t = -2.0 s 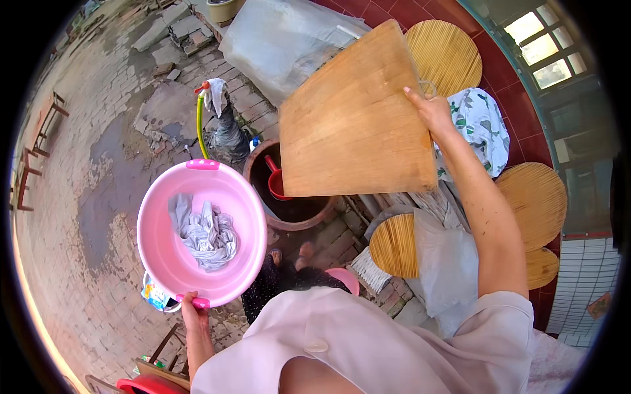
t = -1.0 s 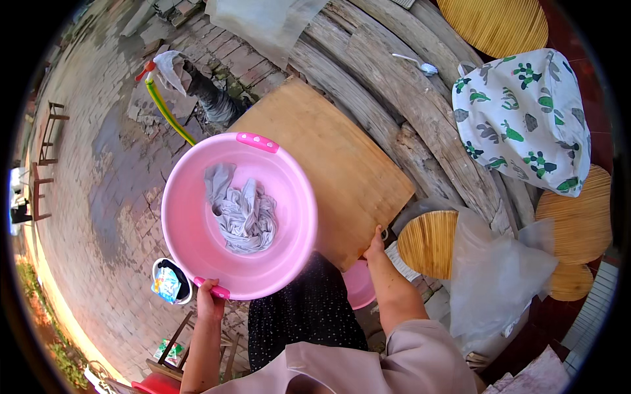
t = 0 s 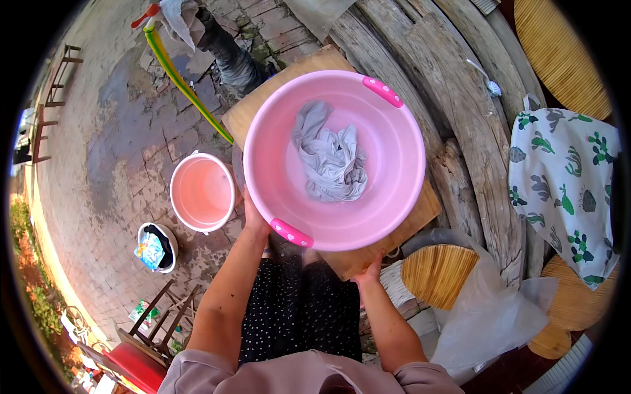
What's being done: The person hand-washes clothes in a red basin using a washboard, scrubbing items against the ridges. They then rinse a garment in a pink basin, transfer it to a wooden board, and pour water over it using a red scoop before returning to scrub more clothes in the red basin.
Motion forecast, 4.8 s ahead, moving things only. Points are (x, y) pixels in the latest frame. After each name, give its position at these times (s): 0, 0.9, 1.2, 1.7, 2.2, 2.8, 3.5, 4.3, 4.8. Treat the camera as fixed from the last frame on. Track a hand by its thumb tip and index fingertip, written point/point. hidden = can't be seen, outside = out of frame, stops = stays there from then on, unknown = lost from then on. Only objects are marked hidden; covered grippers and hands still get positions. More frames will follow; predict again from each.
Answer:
rectangular wooden board: (332, 163) (307, 145) (307, 145) (307, 145) (307, 145) (358, 185) (348, 183) (335, 153) (335, 153)
red water scoop: (285, 158) (285, 158) (285, 158) (295, 176) (277, 179) hidden hidden (257, 203) (285, 177)
left hand: (245, 177)/(268, 169) (228, 191)/(239, 190) (216, 225)/(223, 225) (250, 181)/(245, 167) (277, 194)/(267, 187) (258, 193)/(252, 183) (284, 197)/(285, 185) (261, 206)/(250, 201) (217, 213)/(217, 211)
right hand: (386, 247)/(368, 247) (340, 259)/(334, 263) (291, 184)/(289, 186) (308, 197)/(305, 200) (299, 186)/(283, 186) (395, 237)/(392, 240) (403, 226)/(389, 228) (266, 193)/(262, 196) (287, 200)/(300, 196)

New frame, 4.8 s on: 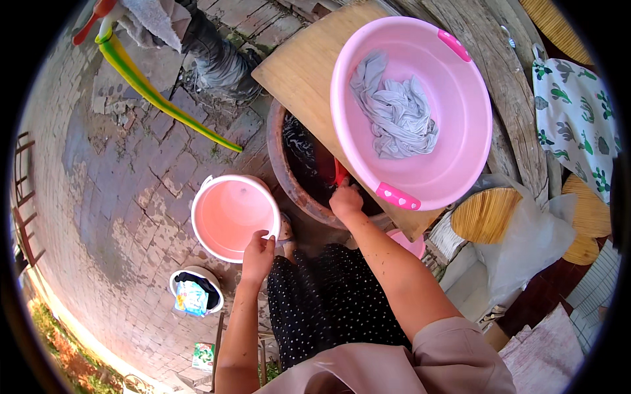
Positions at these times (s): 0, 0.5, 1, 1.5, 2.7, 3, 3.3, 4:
red water scoop: (330, 165) (318, 162) (338, 181) (355, 208) (350, 203) (355, 215) (381, 226) (361, 192)
left hand: (272, 236)/(267, 232) (274, 252)/(270, 249) (305, 211)/(302, 205) (301, 214)/(306, 188) (313, 219)/(317, 212) (327, 229)/(328, 225) (329, 230)/(328, 224) (328, 140)/(320, 143)
right hand: (336, 188)/(345, 178) (337, 185)/(335, 191) (348, 201)/(345, 206) (344, 207)/(346, 204) (360, 225)/(364, 220) (370, 228)/(374, 217) (372, 226)/(374, 220) (374, 225)/(376, 222)

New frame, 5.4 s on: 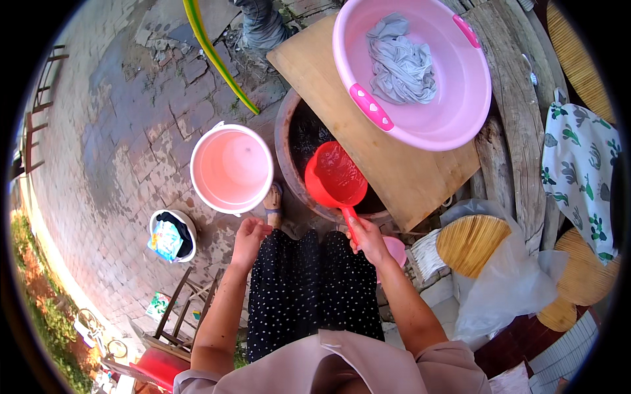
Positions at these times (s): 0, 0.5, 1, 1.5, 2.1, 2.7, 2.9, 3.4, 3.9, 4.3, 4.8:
pink basin with grey garment: (412, 69) (412, 69) (412, 69) (415, 83) (410, 97) (396, 108) (413, 108) (347, 162) stops
rectangular wooden board: (380, 128) (380, 128) (380, 128) (380, 128) (380, 128) (380, 128) (380, 128) (380, 128) (372, 120) (331, 150) (287, 140)
red water scoop: (336, 177) (355, 200) (478, 115) (508, 102) (482, 153) (440, 206) stops
left hand: (260, 219)/(263, 220) (268, 214)/(271, 215) (362, 119)/(358, 119) (371, 142)/(371, 144) (362, 161)/(364, 164) (308, 225)/(311, 222) (256, 252)/(261, 252) (325, 159)/(328, 157) (338, 128)/(342, 130) (294, 169)/(305, 164) (258, 208)/(265, 206)
right hand: (351, 216)/(348, 226) (368, 265)/(363, 258) (478, 189)/(481, 181) (506, 173)/(520, 159) (462, 182)/(453, 178) (446, 173)/(436, 171) (421, 168)/(415, 165) (415, 220)/(409, 224) (411, 214)/(406, 219) (381, 243)/(377, 245) (363, 260)/(360, 264)

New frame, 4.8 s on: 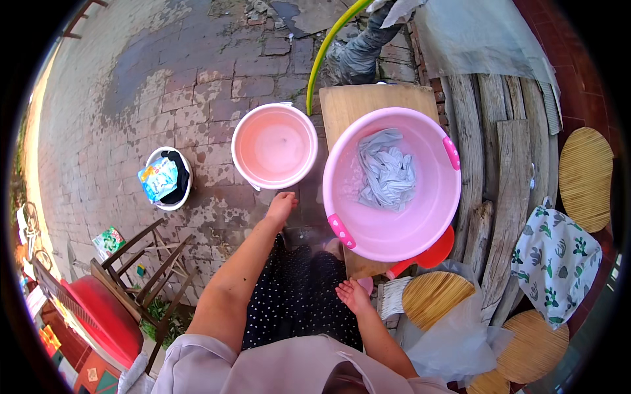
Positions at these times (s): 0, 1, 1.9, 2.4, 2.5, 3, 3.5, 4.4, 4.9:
pink bucket with white handle: (275, 146) (272, 145) (218, 124) (147, 160) (145, 164) (130, 138) (40, 99) hidden hidden
left hand: (292, 190)/(295, 192) (239, 318)/(242, 318) (164, 175)/(174, 176) (114, 156)/(131, 165) (103, 160)/(119, 168) (76, 164)/(87, 168) (28, 162)/(30, 152) unknown
right hand: (352, 276)/(346, 279) (298, 174)/(298, 181) (250, 163)/(251, 166) (212, 242)/(208, 242) (211, 252)/(205, 251) (198, 215)/(196, 211) (87, 136)/(99, 137) (133, 82)/(134, 85) unknown

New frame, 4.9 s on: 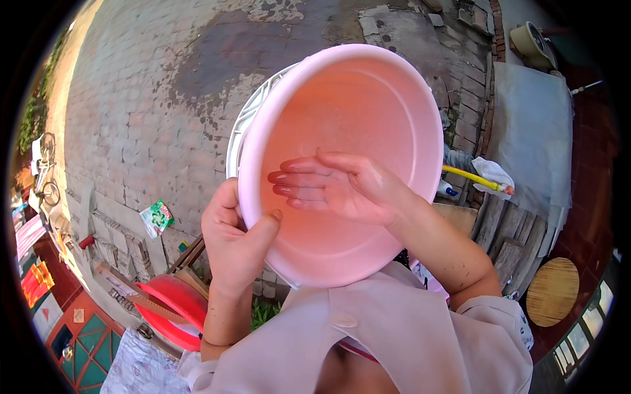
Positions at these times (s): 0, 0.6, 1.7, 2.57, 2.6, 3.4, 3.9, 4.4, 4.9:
pink bucket with white handle: (338, 165) (319, 181) (312, 106) (317, 90) stops
left hand: (276, 208)/(265, 185) (260, 218)/(253, 198) (310, 94)/(309, 97) (295, 115)/(300, 118) (293, 116)/(298, 118) (260, 277)/(263, 275) (234, 251)/(238, 248) (238, 240)/(241, 237) (190, 307)/(196, 309)
right hand: (319, 149)/(284, 166) (326, 161)/(284, 176) (409, 141)/(407, 138) (408, 136)/(413, 133) (408, 132)/(413, 129) (398, 77)/(409, 71) (234, 35)/(242, 35) (99, 158)/(103, 157) (92, 260)/(95, 260)

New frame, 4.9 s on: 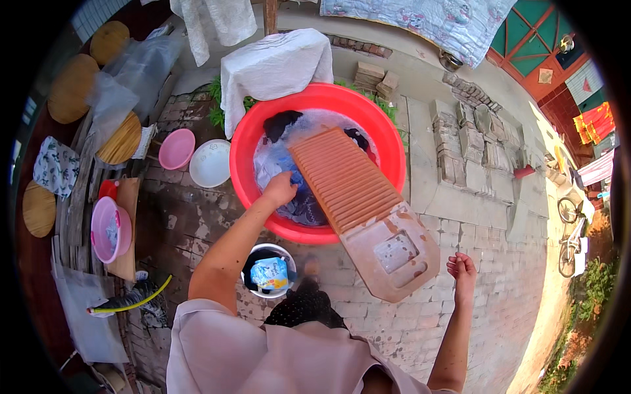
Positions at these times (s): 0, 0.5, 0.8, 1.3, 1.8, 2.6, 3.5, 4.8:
blue garment: (289, 171) (283, 162) (275, 150) (323, 136) (314, 140) (318, 150) (321, 156) (354, 123)
left hand: (294, 183)/(289, 175) (284, 170)/(278, 172) (252, 138)/(249, 144) (301, 113)/(297, 126) (290, 147)/(282, 137) (315, 147)/(306, 132) (316, 162)/(308, 141) (315, 165)/(294, 155)
right hand: (460, 256)/(456, 253) (387, 178)/(390, 173) (359, 169)/(368, 173) (341, 170)/(350, 152) (330, 135)/(331, 115) (316, 148)/(316, 130) (327, 162)/(322, 148) (358, 94)/(354, 102)

